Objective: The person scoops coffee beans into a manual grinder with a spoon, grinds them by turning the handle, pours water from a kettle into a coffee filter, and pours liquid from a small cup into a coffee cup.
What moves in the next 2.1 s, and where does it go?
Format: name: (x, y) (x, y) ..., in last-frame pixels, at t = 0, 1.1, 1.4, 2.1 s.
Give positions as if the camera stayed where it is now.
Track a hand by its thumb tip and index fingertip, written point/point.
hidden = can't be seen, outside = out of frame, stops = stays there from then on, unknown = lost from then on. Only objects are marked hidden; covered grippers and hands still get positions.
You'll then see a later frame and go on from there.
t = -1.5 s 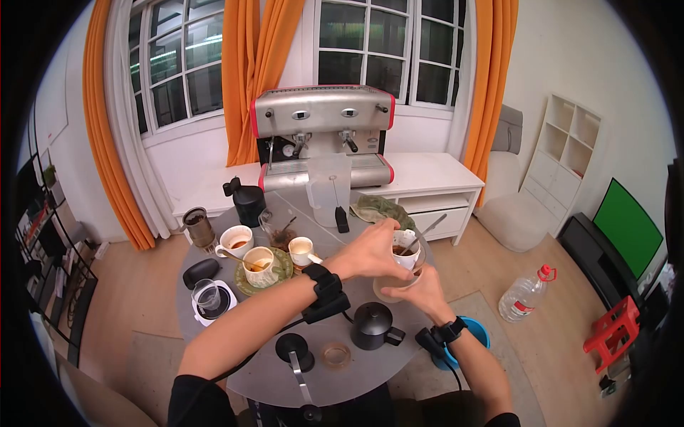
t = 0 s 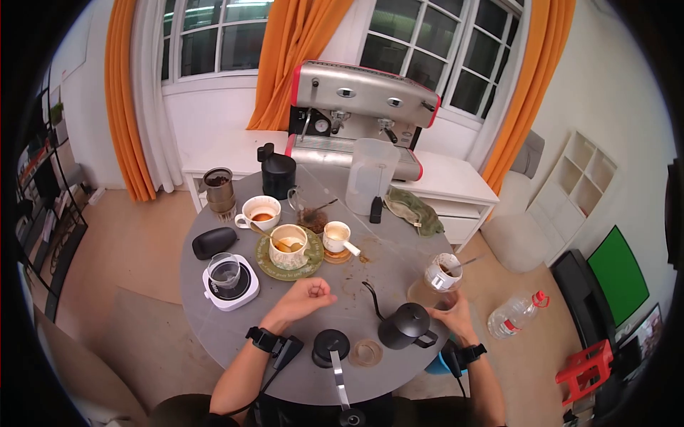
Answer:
glass carafe with white coffee dripper and spoon: (438, 282) (435, 263) stops
small white cup with straight handle: (337, 236) (334, 235) (325, 216) (296, 222)
right hand: (429, 310)/(447, 282) (347, 243)/(348, 252) (340, 229)/(339, 235) (313, 238)/(315, 236)

